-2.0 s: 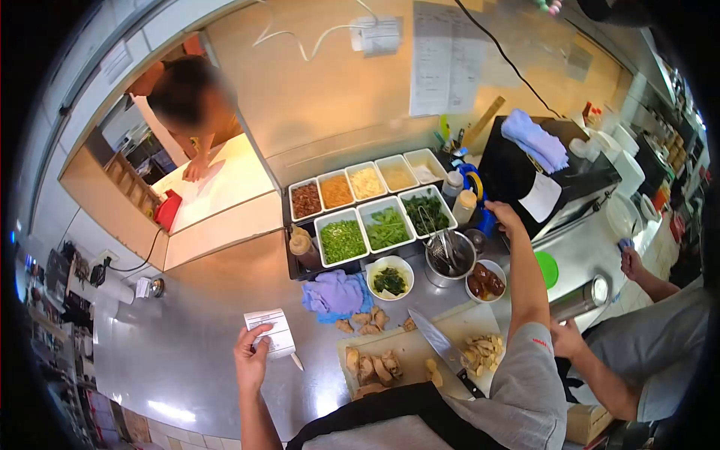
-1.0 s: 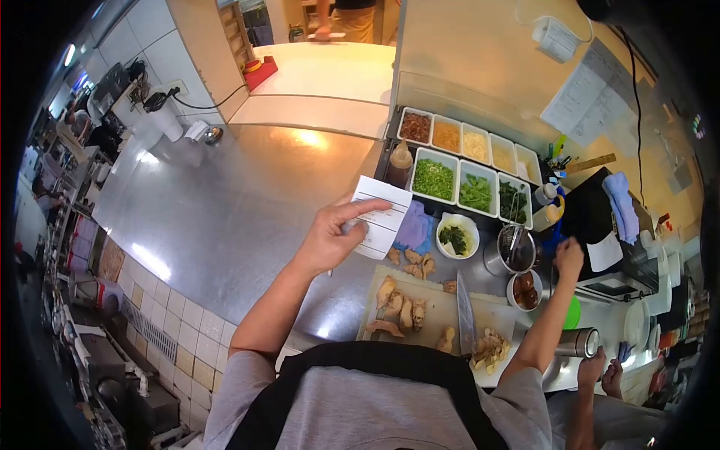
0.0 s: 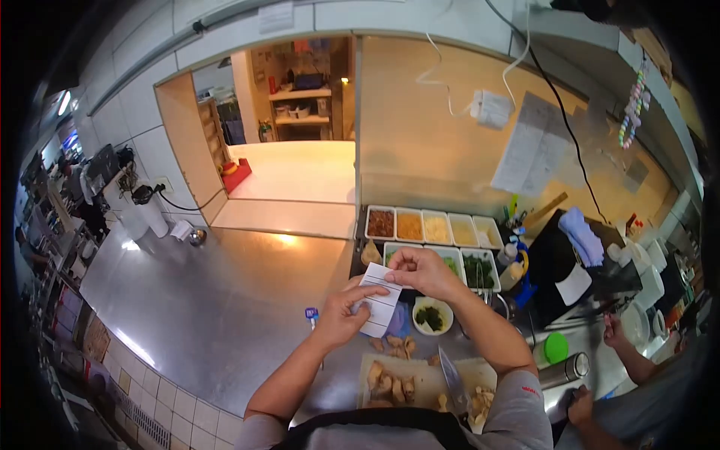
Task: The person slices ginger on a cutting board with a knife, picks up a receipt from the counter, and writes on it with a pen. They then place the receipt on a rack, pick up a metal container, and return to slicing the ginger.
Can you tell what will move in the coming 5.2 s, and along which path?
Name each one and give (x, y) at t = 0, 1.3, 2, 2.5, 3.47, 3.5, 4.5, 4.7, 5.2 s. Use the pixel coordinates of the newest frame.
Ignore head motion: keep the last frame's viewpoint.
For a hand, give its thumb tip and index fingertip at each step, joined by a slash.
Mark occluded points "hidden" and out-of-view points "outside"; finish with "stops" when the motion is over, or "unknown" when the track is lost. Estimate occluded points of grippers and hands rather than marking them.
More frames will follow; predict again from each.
white printed order receipt: (377, 299) (434, 94) stops
white printed order receipt: (276, 17) (276, 17) (276, 17) (224, 122) (286, 390) (288, 391) (360, 348) (363, 352) (394, 360)
right hand: (387, 281)/(391, 272) (446, 74)/(451, 68) (313, 50)/(315, 48) (244, 141)/(238, 135) (528, 277)/(524, 280) (526, 276)/(522, 279) (535, 288)/(535, 290) (531, 289)/(532, 291) (443, 346)/(448, 342)

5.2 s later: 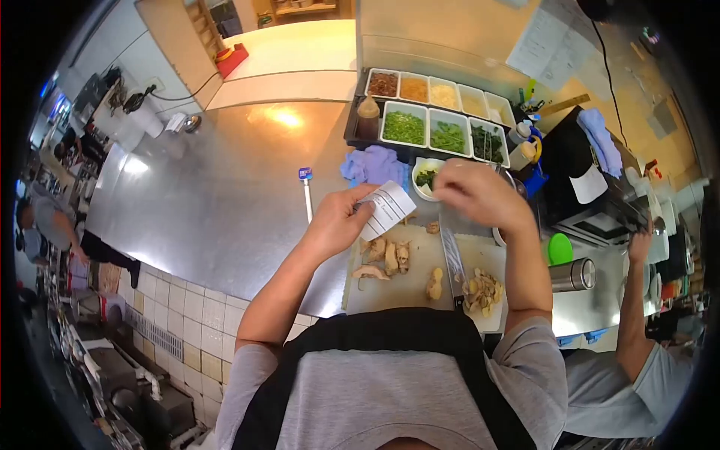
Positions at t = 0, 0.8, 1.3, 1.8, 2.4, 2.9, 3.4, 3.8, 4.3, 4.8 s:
white printed order receipt: (384, 209) (433, 94) outside outside outside outside (431, 119) (405, 195) (375, 193) (366, 171)
left hand: (371, 207)/(381, 190) (365, 184)/(361, 158) (288, 235)/(276, 218) (288, 234)/(277, 218) (289, 236)/(277, 219) (289, 235)/(277, 220) (393, 153)/(384, 132) (392, 197)/(390, 194) (363, 197)/(362, 192) (352, 161)/(362, 158)
right hand: (440, 194)/(447, 191) (449, 95)/(450, 64) outside outside outside outside (435, 141)/(435, 126) (546, 182)/(557, 176) (537, 167)/(537, 168) (541, 186)/(540, 186)

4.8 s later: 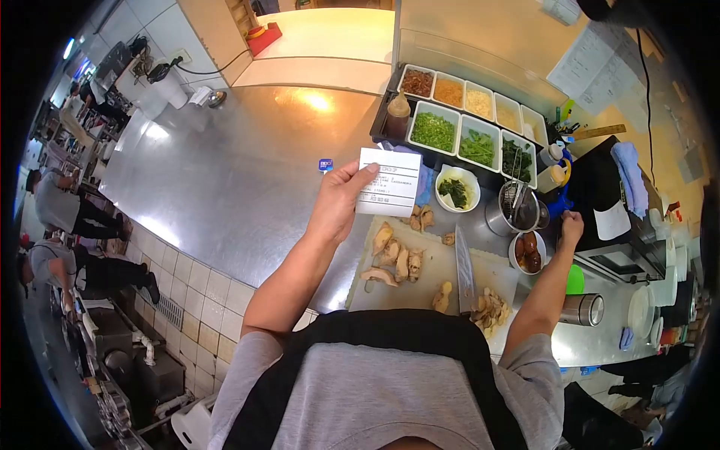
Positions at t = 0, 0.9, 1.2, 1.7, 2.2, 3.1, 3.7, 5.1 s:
white printed order receipt: (388, 182) (410, 229) (410, 172) (524, 4) outside stops
left hand: (374, 166)/(386, 163) (406, 211)/(416, 207) (396, 173)/(401, 153) (292, 221)/(282, 206) (291, 221)/(282, 204) (292, 221)/(282, 204) (297, 237)/(293, 220) (303, 233)/(297, 215)
right hand: (563, 211)/(563, 211) (435, 206)/(408, 163) (437, 162)/(439, 158) outside outside (402, 176)/(398, 160) (421, 355)/(422, 351) (561, 22)/(554, 23)

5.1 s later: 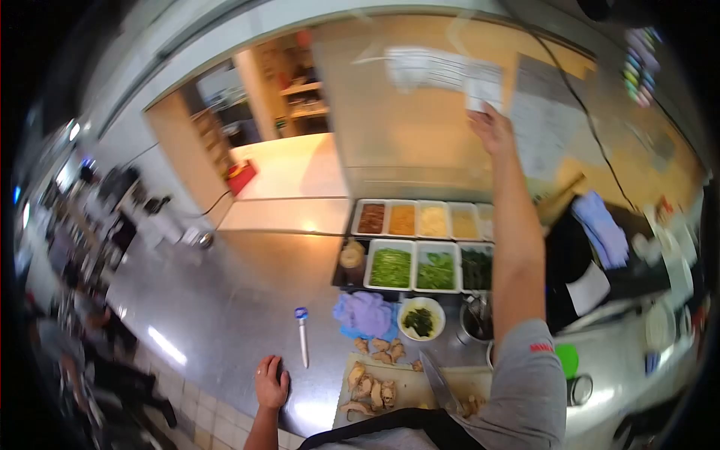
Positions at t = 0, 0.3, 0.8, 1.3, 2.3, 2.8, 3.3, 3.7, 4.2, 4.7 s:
right hand: (484, 102)/(480, 106) (487, 103)/(490, 103) (490, 103)/(489, 94) (486, 112)/(490, 123) (414, 89)/(425, 87) (406, 97)/(417, 104) (245, 325)/(249, 313) (231, 336)/(234, 318) (225, 317)/(231, 306) (200, 327)/(208, 323)

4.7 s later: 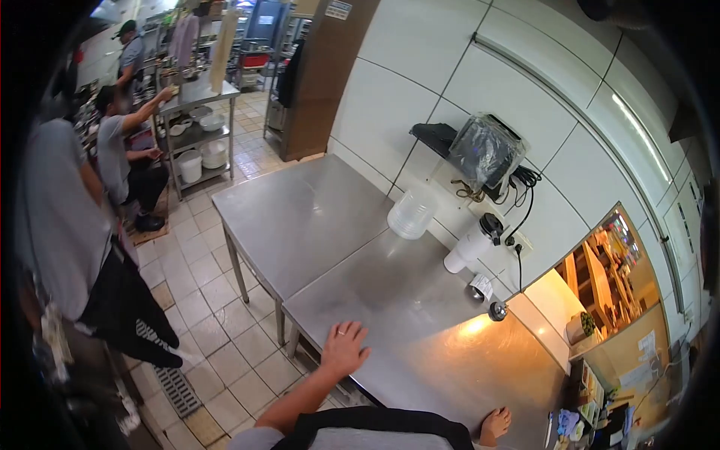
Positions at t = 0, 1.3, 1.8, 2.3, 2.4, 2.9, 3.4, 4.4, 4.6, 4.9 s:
left hand: (368, 350)/(364, 330) (493, 404)/(498, 390) (518, 394)/(519, 381) stops
right hand: (497, 412)/(506, 410) (528, 443)/(536, 434) (529, 442)/(537, 434) (528, 442)/(537, 433) (528, 442)/(538, 433) (527, 443)/(537, 434) (528, 443)/(537, 434) (552, 419)/(540, 429) (636, 349)/(615, 368) (615, 407)/(595, 425)

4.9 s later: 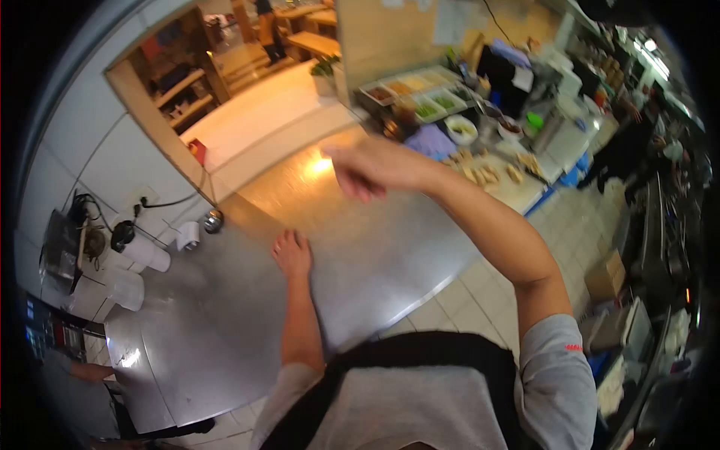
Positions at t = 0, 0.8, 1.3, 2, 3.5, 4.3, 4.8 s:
large black-handled chef's knife: (519, 166) (519, 166) (516, 155) (531, 145) (529, 145) (525, 159) (523, 153)
peeled piece of ginger: (514, 173) (514, 173) (515, 175) (521, 157) (530, 160) (526, 156) (526, 155)
left hand: (303, 237)/(292, 231) (481, 215)/(474, 202) (526, 177)/(513, 161) (530, 155)/(515, 147) (540, 159)/(525, 149) stops
right hand: (321, 148)/(358, 195) (568, 236)/(568, 227) (536, 169)/(532, 158) (546, 158)/(535, 148) (538, 147)/(529, 141) (544, 163)/(530, 144) (542, 161)/(532, 143)

